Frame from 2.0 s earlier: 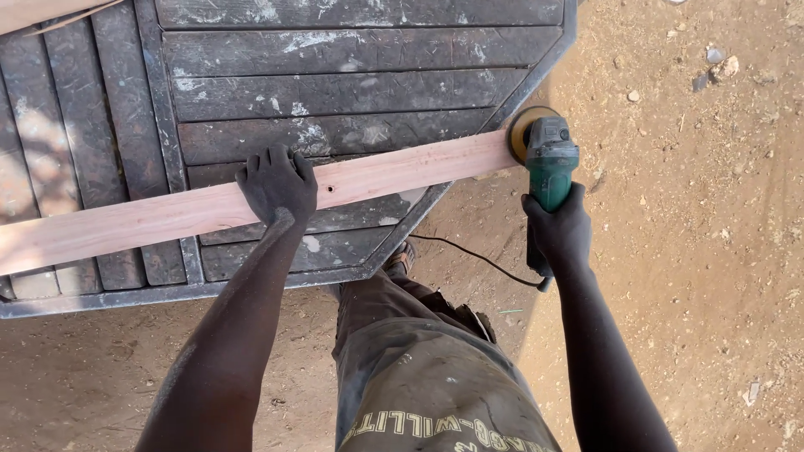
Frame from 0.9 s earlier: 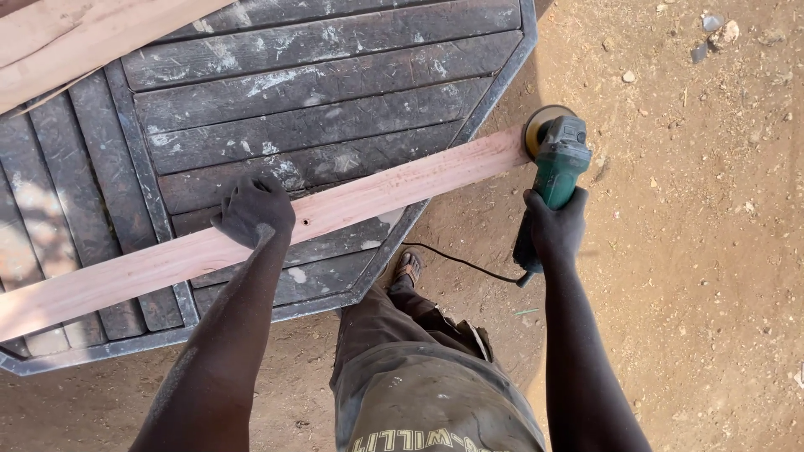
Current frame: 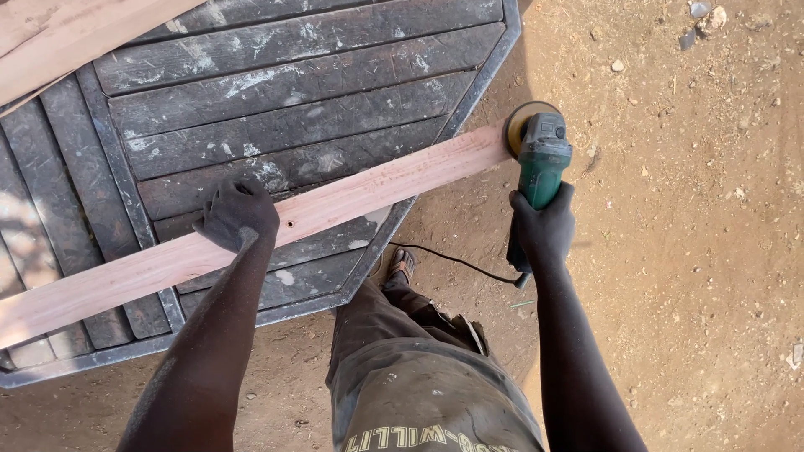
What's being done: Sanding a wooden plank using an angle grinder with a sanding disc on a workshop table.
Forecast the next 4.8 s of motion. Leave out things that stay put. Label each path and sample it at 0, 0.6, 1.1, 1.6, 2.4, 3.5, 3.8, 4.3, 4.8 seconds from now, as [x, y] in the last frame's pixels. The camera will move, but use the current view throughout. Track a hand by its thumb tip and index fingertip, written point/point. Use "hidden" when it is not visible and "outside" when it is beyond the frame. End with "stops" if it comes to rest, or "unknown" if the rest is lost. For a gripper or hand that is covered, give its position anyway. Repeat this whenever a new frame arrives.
green angle grinder with sanding disc: [539, 180] [542, 200] [472, 222] [506, 191] [435, 197] [466, 189] [495, 189] [436, 216] [532, 195]
right hand: [510, 195]/[548, 191] [516, 211]/[552, 210] [462, 257]/[492, 229] [482, 211]/[519, 202] [425, 230]/[455, 203] [446, 214]/[481, 197] [470, 212]/[509, 202] [425, 244]/[454, 218] [499, 208]/[537, 209]

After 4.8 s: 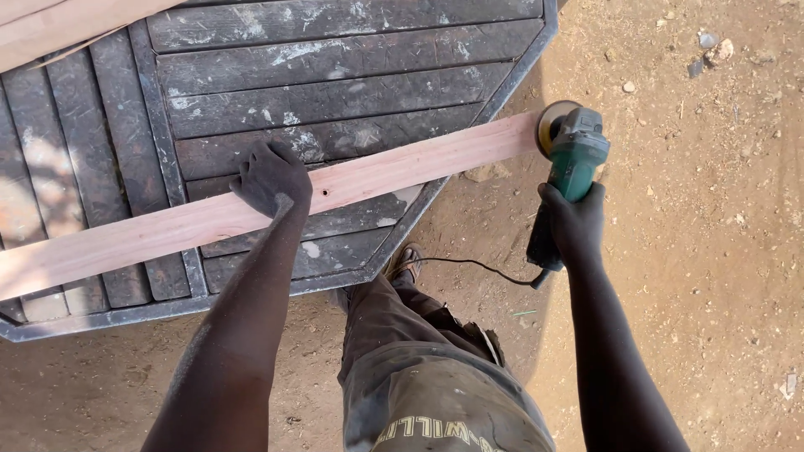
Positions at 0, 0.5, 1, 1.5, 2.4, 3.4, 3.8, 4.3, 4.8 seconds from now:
green angle grinder with sanding disc: [570, 176] [386, 194] [585, 166] [400, 212] [445, 203] [383, 250] [185, 295] [300, 273] outside
narrow pinkish wooden plank with holes: [129, 242] [120, 240] [130, 240] [123, 238] [119, 241] [106, 239] stops
left hand: [275, 140]/[274, 155] [248, 186]/[232, 189] [252, 185]/[235, 195] [253, 185]/[235, 192] [257, 209]/[247, 204] [358, 303]/[362, 281] [205, 308]/[210, 307] [304, 317]/[313, 290] outside
right hand: [537, 186]/[573, 192] [386, 230]/[408, 197] [554, 175]/[592, 180] [403, 250]/[423, 210] [419, 226]/[459, 216] [351, 268]/[403, 260] [219, 323]/[210, 281] [267, 307]/[314, 283] outside

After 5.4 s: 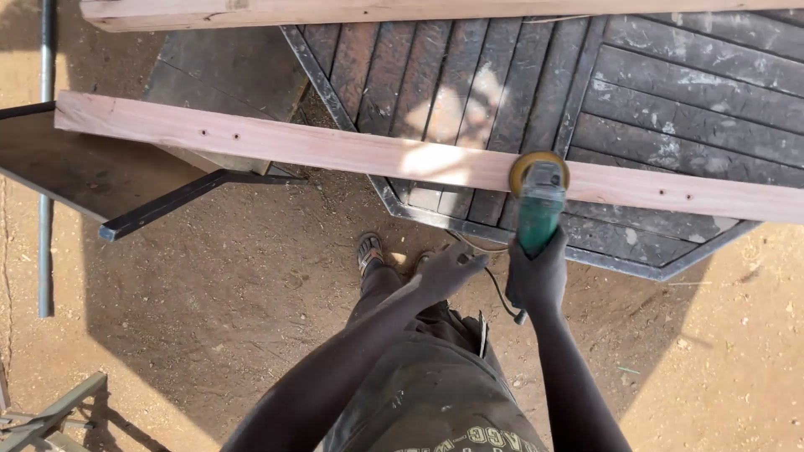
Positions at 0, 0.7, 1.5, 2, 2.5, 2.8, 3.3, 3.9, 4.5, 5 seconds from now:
green angle grinder with sanding disc: [538, 221] [559, 217] [428, 199] [565, 242] [353, 208] [225, 195] [199, 203] [212, 207] [349, 210] [515, 278]
narrow pinkish wooden plank with holes: [492, 171] [487, 179] [508, 183] stops
left hand: [480, 254]/[467, 245] [418, 203]/[426, 159] [446, 217]/[439, 236] [567, 273]/[539, 278] [372, 229]/[374, 238] [248, 211]/[270, 223] [211, 224]/[239, 232] [212, 231]/[240, 240] [335, 240]/[339, 242] [334, 197]/[332, 140]
right hand: [510, 244]/[548, 229] [544, 241]/[574, 222] [432, 230]/[446, 197] [545, 267]/[573, 254] [333, 236]/[366, 212] [214, 231]/[230, 191] [199, 236]/[211, 198] [195, 247]/[220, 207] [315, 237]/[354, 218] [475, 274]/[508, 283]

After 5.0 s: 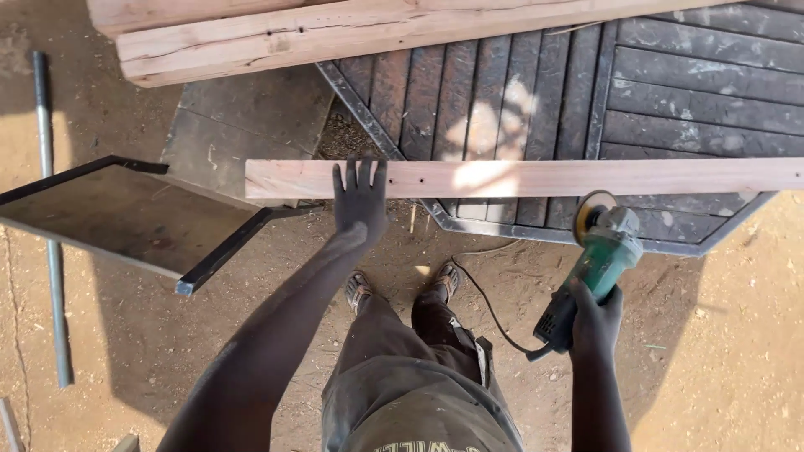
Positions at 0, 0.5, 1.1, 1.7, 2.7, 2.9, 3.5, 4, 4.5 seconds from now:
green angle grinder with sanding disc: [595, 270] [625, 297] [605, 255] [471, 216] [319, 229] [333, 229] [326, 240] [358, 243] [391, 238]
narrow pinkish wooden plank with holes: [546, 178] [546, 183] [551, 171] [560, 164] stops
left hand: [389, 217]/[383, 162] [422, 208]/[410, 181] [363, 209]/[356, 183] [449, 247]/[467, 267] [314, 261]/[353, 271] [315, 259]/[354, 272] [353, 275]/[356, 278] [388, 292]/[367, 277] [382, 260]/[401, 277]
right hand: [558, 272]/[585, 276] [612, 311]/[616, 304] [585, 273]/[590, 267] [445, 237]/[483, 222] [282, 265]/[324, 238] [294, 263]/[337, 236] [281, 279]/[322, 245] [308, 280]/[349, 251] [348, 266]/[388, 254]

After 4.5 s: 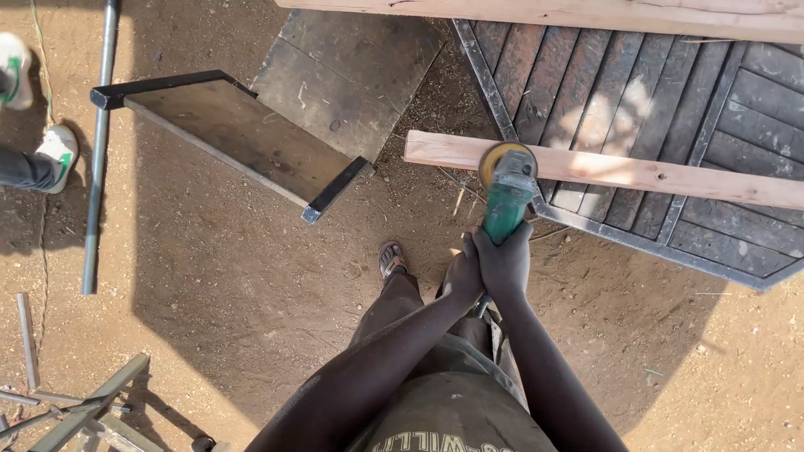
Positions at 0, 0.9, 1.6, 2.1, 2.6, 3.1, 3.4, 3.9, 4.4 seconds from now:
green angle grinder with sanding disc: [504, 211] [643, 235] [505, 190] [545, 175] [773, 233] [602, 196] [676, 222] [688, 224] [673, 224]
left hand: [483, 232]/[486, 253] [597, 247]/[593, 272] [518, 244]/[504, 240] [550, 232]/[530, 215] [732, 255]/[704, 268] [599, 257]/[584, 241] [647, 265]/[629, 264] [673, 276]/[659, 263] [660, 270]/[643, 259]
right hand: [475, 228]/[510, 225] [629, 248]/[654, 249] [511, 223]/[534, 203] [556, 208]/[578, 189] [766, 239]/[783, 252] [634, 224]/[648, 206] [692, 244]/[710, 239] [703, 243]/[721, 242] [702, 249]/[716, 237]

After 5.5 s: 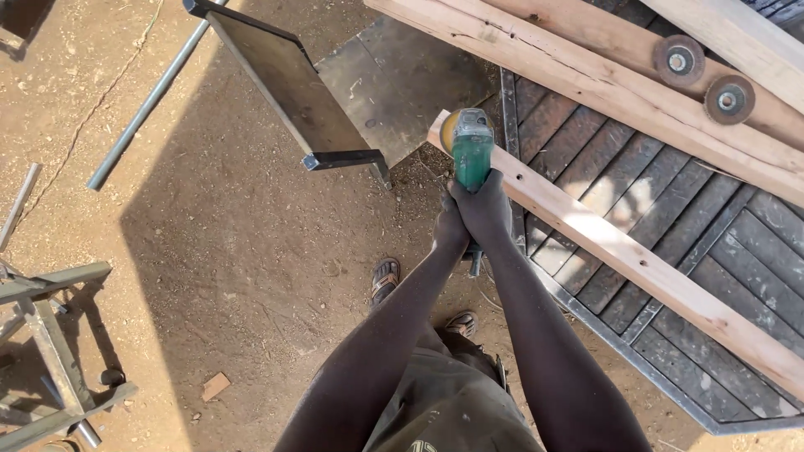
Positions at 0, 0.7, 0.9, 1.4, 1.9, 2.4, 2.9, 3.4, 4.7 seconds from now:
green angle grinder with sanding disc: [471, 163] [447, 166] [474, 186] [528, 209] [490, 173] [689, 312] outside [665, 301] outside
left hand: [466, 206]/[464, 200] [428, 203]/[437, 229] [442, 215]/[445, 221] [493, 219]/[492, 253] [478, 219]/[473, 216] [650, 334]/[634, 311] [769, 385]/[738, 407] [626, 351]/[612, 327] [782, 448]/[753, 444]
right hand: [451, 181]/[486, 177] [411, 179]/[456, 170] [439, 191]/[480, 193] [491, 210]/[526, 222] [467, 185]/[506, 180] [682, 326]/[705, 329] [789, 395]/outside [684, 336]/[704, 328] outside

